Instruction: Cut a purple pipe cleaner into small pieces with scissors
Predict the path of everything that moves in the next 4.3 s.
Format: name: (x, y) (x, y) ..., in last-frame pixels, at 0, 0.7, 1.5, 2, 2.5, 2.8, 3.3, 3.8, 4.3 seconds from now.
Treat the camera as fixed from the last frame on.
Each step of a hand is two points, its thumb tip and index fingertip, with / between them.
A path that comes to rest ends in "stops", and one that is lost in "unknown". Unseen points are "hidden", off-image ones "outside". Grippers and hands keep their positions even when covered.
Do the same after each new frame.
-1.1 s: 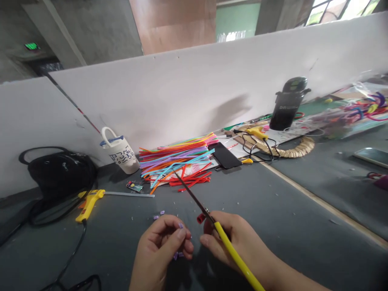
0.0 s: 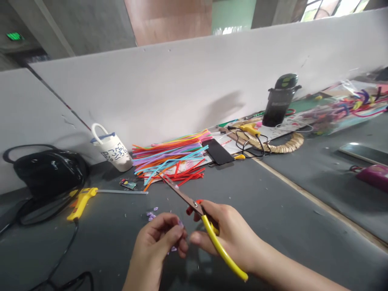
scissors with red and yellow handles: (198, 209) (189, 230) (189, 230) (188, 230) (193, 223) (191, 226) (189, 230) (199, 215) (199, 210)
short purple pipe cleaner piece: (181, 225) (162, 220) (162, 217) (161, 217) (161, 224) (164, 216) (162, 219) (166, 220) (189, 233)
left hand: (186, 224)/(182, 227) (167, 228)/(164, 220) (168, 224)/(165, 220) (167, 224)/(166, 220) (166, 225)/(166, 224) (170, 225)/(168, 223) (169, 226)/(166, 220) (171, 221)/(170, 225) (189, 235)/(192, 246)
right hand: (191, 236)/(198, 227) (182, 268)/(197, 241) (180, 273)/(199, 243) (180, 270)/(197, 244) (184, 251)/(200, 244) (186, 254)/(201, 240) (184, 263)/(198, 242) (190, 234)/(204, 241) (198, 236)/(195, 237)

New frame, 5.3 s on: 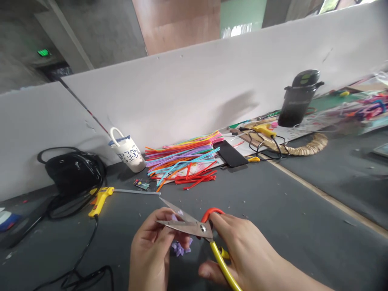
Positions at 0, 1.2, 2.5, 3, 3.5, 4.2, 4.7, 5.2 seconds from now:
scissors with red and yellow handles: (203, 229) (202, 231) (203, 229) (202, 229) (202, 227) (213, 212) (212, 215) (204, 230)
short purple pipe cleaner piece: (175, 219) (178, 217) (178, 214) (178, 215) (176, 216) (206, 236) (194, 227) (179, 219)
left hand: (181, 221)/(175, 221) (184, 223)/(180, 217) (182, 220)/(180, 221) (181, 221)/(178, 221) (181, 219)/(181, 222) (210, 237)/(208, 245) (199, 227)/(195, 230) (181, 226)/(178, 225)
right hand: (197, 269)/(210, 240) (193, 271)/(209, 248) (196, 260)/(210, 242) (199, 261)/(213, 243) (202, 245)/(218, 245) (214, 237)/(214, 238) (205, 246)/(212, 230) (199, 273)/(212, 238)

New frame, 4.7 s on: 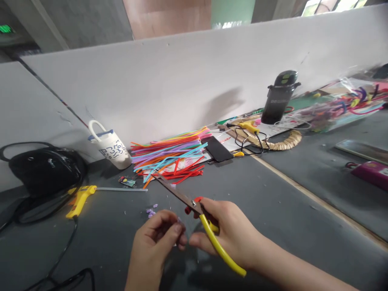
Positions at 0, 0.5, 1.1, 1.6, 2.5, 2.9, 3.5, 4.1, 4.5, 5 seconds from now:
scissors with red and yellow handles: (198, 209) (189, 224) (188, 223) (188, 224) (189, 223) (189, 223) (190, 226) (192, 219) (189, 227) (189, 227)
short purple pipe cleaner piece: (179, 222) (163, 215) (163, 213) (162, 212) (162, 213) (163, 214) (162, 215) (163, 221) (161, 216) (161, 217)
left hand: (184, 221)/(180, 224) (164, 222)/(161, 221) (165, 221)/(163, 221) (165, 219)/(164, 221) (164, 221)/(163, 218) (166, 222)/(163, 219) (166, 223)/(164, 220) (169, 224)/(166, 224) (165, 227)/(164, 221) (164, 230)/(165, 220)
right hand: (189, 239)/(196, 224) (183, 266)/(196, 231) (182, 263)/(198, 233) (181, 262)/(196, 233) (183, 247)/(201, 237) (183, 259)/(199, 235) (184, 265)/(200, 237) (186, 250)/(201, 235) (183, 267)/(201, 241) (184, 267)/(202, 241)

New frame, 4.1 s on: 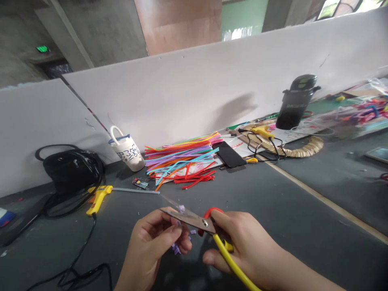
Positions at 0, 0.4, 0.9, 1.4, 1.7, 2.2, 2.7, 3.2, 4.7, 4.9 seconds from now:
scissors with red and yellow handles: (206, 224) (202, 231) (202, 231) (202, 229) (215, 208) (217, 203) (218, 208) (223, 219) (217, 214) (215, 214)
short purple pipe cleaner piece: (179, 222) (177, 218) (177, 219) (176, 218) (190, 225) (206, 236) (193, 225) (195, 234) (204, 235) (206, 239)
left hand: (184, 226)/(181, 225) (181, 228)/(179, 223) (180, 230)/(180, 221) (181, 227)/(182, 226) (192, 226)/(190, 233) (208, 238)/(208, 239) (197, 225)/(194, 229) (198, 232)/(198, 241) (212, 238)/(205, 242) (214, 240)/(206, 246)
right hand: (200, 254)/(215, 240) (198, 271)/(214, 247) (199, 271)/(215, 247) (201, 252)/(219, 247) (209, 230)/(214, 235) (208, 229)/(211, 233) (206, 232)/(212, 225) (210, 238)/(210, 234) (209, 232)/(210, 236) (212, 235)/(211, 237)

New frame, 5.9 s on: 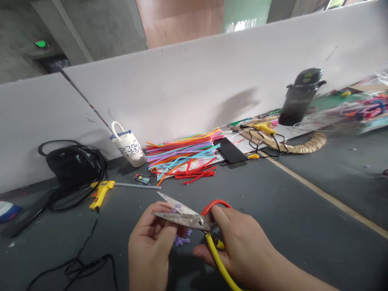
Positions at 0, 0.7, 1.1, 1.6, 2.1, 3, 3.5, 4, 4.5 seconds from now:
scissors with red and yellow handles: (201, 221) (200, 222) (199, 222) (200, 221) (214, 204) (216, 189) (213, 191) (212, 194) (212, 194)
short purple pipe cleaner piece: (175, 210) (176, 208) (175, 208) (175, 211) (183, 210) (177, 212) (180, 212) (179, 211) hidden
left hand: (179, 216)/(173, 217) (181, 217)/(175, 217) (180, 215)/(174, 214) (178, 214)/(174, 220) (181, 213)/(181, 217) (171, 214)/(178, 212) (176, 209)/(180, 216) (176, 206)/(177, 212) (179, 205)/(180, 209)
right hand: (194, 249)/(210, 228) (193, 250)/(209, 231) (192, 249)/(209, 231) (197, 234)/(215, 234) (206, 220)/(217, 221) (210, 200)/(225, 209) (208, 205)/(223, 212) (208, 207)/(223, 212) (207, 208)/(221, 213)

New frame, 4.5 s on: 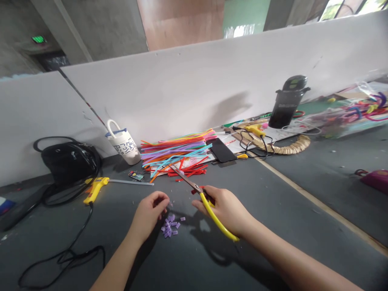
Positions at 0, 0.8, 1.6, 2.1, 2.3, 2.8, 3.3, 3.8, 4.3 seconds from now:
scissors with red and yellow handles: (199, 189) (198, 191) (199, 188) (200, 188) (199, 188) (199, 188) (200, 185) (200, 187) (205, 179)
left hand: (169, 200)/(170, 203) (165, 201)/(167, 202) (178, 220)/(181, 223) (170, 208)/(171, 213) (153, 198)/(153, 202) (154, 194)/(153, 203) (176, 212)/(178, 214) (178, 210)/(181, 213) (157, 193)/(152, 192)
right hand: (194, 202)/(206, 207) (194, 203)/(204, 207) (196, 202)/(206, 205) (196, 201)/(206, 204) (196, 201)/(204, 204) (195, 200)/(203, 204) (194, 201)/(204, 193) (195, 199)/(204, 196) (200, 196)/(199, 195)

